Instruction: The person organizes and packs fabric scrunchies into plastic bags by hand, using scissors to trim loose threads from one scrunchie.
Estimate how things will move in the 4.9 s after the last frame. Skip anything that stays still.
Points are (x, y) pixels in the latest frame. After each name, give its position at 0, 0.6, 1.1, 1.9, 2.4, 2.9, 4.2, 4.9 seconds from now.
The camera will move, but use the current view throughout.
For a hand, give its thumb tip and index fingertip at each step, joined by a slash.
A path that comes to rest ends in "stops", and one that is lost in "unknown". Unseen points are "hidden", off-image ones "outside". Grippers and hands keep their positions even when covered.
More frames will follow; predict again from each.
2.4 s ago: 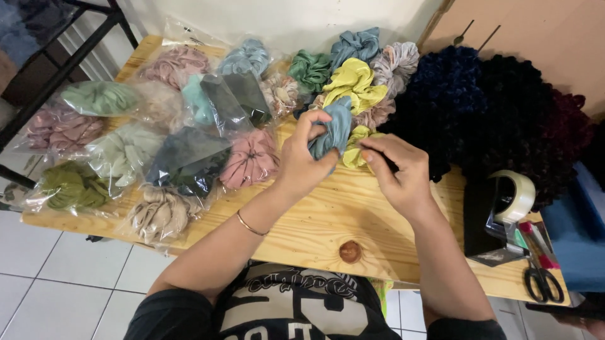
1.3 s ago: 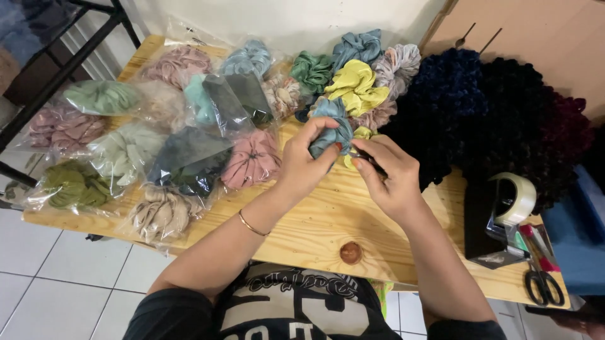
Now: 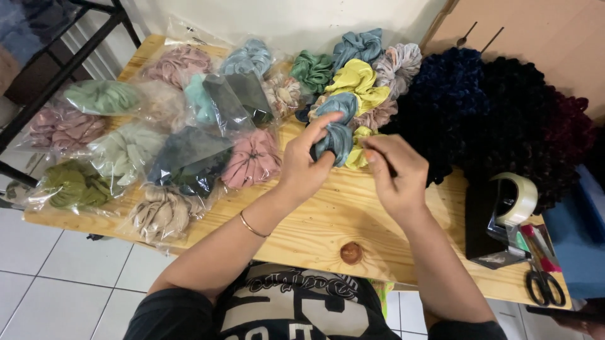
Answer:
dusty blue fabric scrunchie: (336, 129) (341, 135) (342, 135) (346, 137) (343, 145) (338, 141) (336, 151) (338, 143)
small black thread snips: (385, 162) (365, 157) (370, 164) (376, 161) (387, 157) (375, 160) (362, 157) (386, 140)
left hand: (330, 153)/(344, 111) (332, 152)/(328, 149) (332, 157)/(333, 112) (335, 156)/(343, 130) (339, 155)/(339, 135) (342, 147)/(340, 125) (335, 147)/(336, 132) (340, 153)/(338, 121)
right hand: (368, 151)/(360, 141) (353, 153)/(350, 141) (352, 154)/(348, 148) (358, 150)/(354, 144) (367, 148)/(365, 137) (362, 157)/(346, 149) (345, 147)/(342, 140) (373, 130)/(367, 124)

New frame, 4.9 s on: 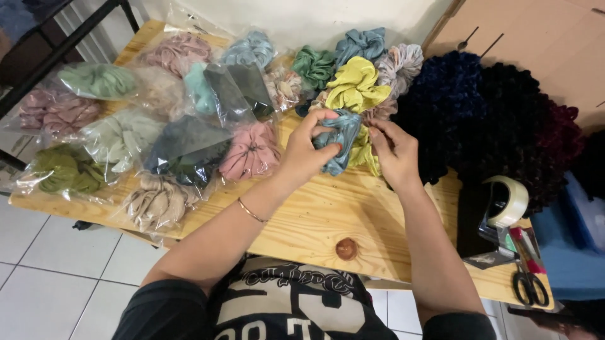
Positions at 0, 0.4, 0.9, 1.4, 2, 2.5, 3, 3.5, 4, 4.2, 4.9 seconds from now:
small black thread snips: (386, 140) (362, 152) (385, 150) (390, 146) (388, 149) (388, 149) (367, 153) (385, 155) (374, 151) (370, 151) (380, 151)
left hand: (341, 150)/(340, 118) (334, 152)/(338, 119) (332, 156)/(338, 122) (328, 152)/(336, 122) (327, 152)/(340, 115) (332, 151)/(344, 115) (341, 145)/(343, 115) (340, 148)/(333, 118) (346, 143)/(339, 143) (338, 146)/(336, 135) (338, 141)/(343, 125)
right hand: (373, 129)/(368, 123) (350, 147)/(348, 137) (364, 138)/(359, 129) (371, 136)/(371, 125) (374, 135)/(367, 127) (375, 138)/(361, 130) (353, 148)/(350, 138) (365, 140)/(358, 135) (356, 144)/(356, 132) (356, 145)/(356, 137) (363, 145)/(356, 132)

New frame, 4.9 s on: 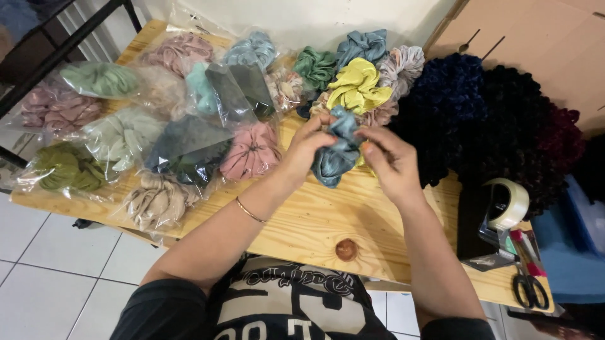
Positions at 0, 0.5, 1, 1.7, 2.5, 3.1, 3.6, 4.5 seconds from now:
dusty blue fabric scrunchie: (337, 146) (341, 136) (344, 142) (347, 147) (343, 130) (338, 140) (342, 131) (342, 131)
small black thread snips: (382, 151) (382, 155) (362, 157) (383, 153) (372, 156) (398, 149) (387, 153) (374, 159)
left hand: (340, 140)/(344, 124) (346, 154)/(346, 124) (337, 157)/(344, 112) (333, 163)/(350, 120) (344, 156)/(349, 112) (345, 135)/(346, 124) (341, 142)/(346, 135) (344, 140)/(342, 137)
right hand: (364, 144)/(358, 132) (363, 152)/(361, 138) (351, 154)/(351, 142) (368, 144)/(366, 134) (361, 146)/(356, 138) (384, 138)/(382, 128) (369, 145)/(367, 137) (355, 154)/(349, 141)

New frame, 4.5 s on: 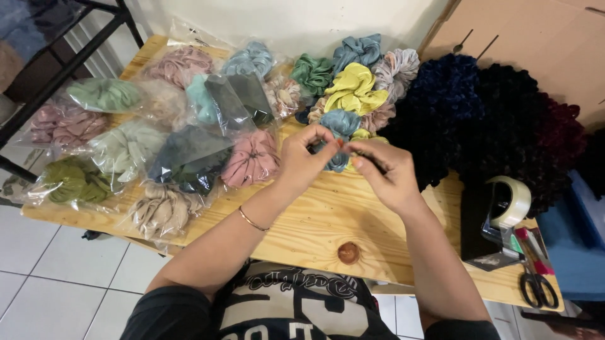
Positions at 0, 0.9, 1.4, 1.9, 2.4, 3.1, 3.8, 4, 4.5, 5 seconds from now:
dusty blue fabric scrunchie: (338, 135) (343, 139) (301, 104) (344, 176) (343, 163) (326, 132) (346, 111) (336, 110) (340, 121) (330, 124)
small black thread snips: (371, 161) (388, 153) (356, 166) hidden hidden (325, 163) stops
clear plastic bag: (193, 149) (193, 149) (193, 149) (193, 149) (185, 151) (267, 85) (313, 66) (315, 67) (326, 65) (360, 71)
left hand: (340, 143)/(338, 140) (336, 157)/(333, 150) (317, 115)/(282, 84) (342, 162)/(349, 143) (255, 153)/(238, 114) (228, 78)/(248, 73) (296, 80)/(301, 35) (303, 76)/(315, 49) (319, 84)/(318, 84) (317, 76)/(320, 79)
right hand: (352, 157)/(345, 144) (373, 145)/(362, 137) (346, 167)/(341, 155) (345, 180)/(367, 109) (338, 164)/(344, 136) (332, 130)/(305, 104) (352, 110)/(334, 87) (340, 109)/(324, 84) (333, 128)/(325, 97) (338, 101)/(333, 95)

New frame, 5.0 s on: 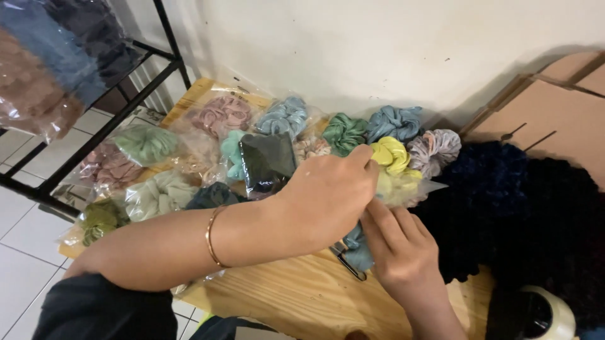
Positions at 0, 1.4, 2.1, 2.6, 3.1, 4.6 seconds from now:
dusty blue fabric scrunchie: (357, 244) (392, 201) (380, 203) (367, 181) (398, 191) (322, 333)
clear plastic bag: (397, 189) (427, 215) (409, 219) (399, 189) (419, 189) (320, 334)
left hand: (351, 186)/(353, 190) (410, 204)/(396, 91) (368, 217)/(367, 147) (363, 201)/(366, 169) (343, 173)/(340, 124) (293, 295)/(305, 305)
right hand: (369, 221)/(365, 211) (374, 200)/(395, 182) (391, 224)/(402, 173) (489, 208)/(503, 160) (473, 228)/(473, 214) (349, 316)/(345, 293)

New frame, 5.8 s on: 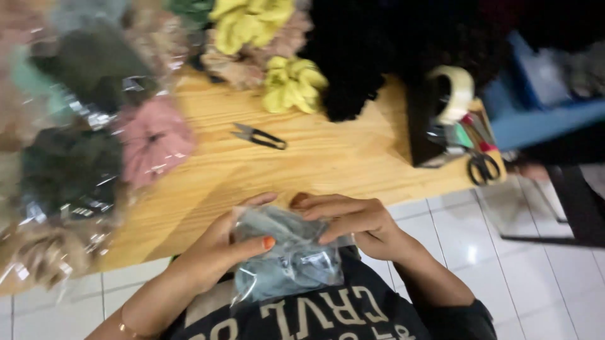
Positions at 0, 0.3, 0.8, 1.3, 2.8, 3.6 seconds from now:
dusty blue fabric scrunchie: (285, 255) (262, 215) (252, 188) outside outside outside
small black thread snips: (260, 137) (260, 137) (260, 137) (260, 137) (251, 126) (279, 109)
clear plastic bag: (286, 255) (260, 212) (249, 185) outside outside outside
left hand: (272, 241)/(275, 199) (252, 220)/(258, 198) (242, 196)/(232, 158) outside (216, 164)/(227, 142) (199, 209)/(212, 187)
right hand: (338, 216)/(319, 241) (478, 163)/(454, 155) (461, 134)/(454, 135) (412, 140)/(414, 123) (255, 131)/(247, 120) (272, 102)/(262, 91)

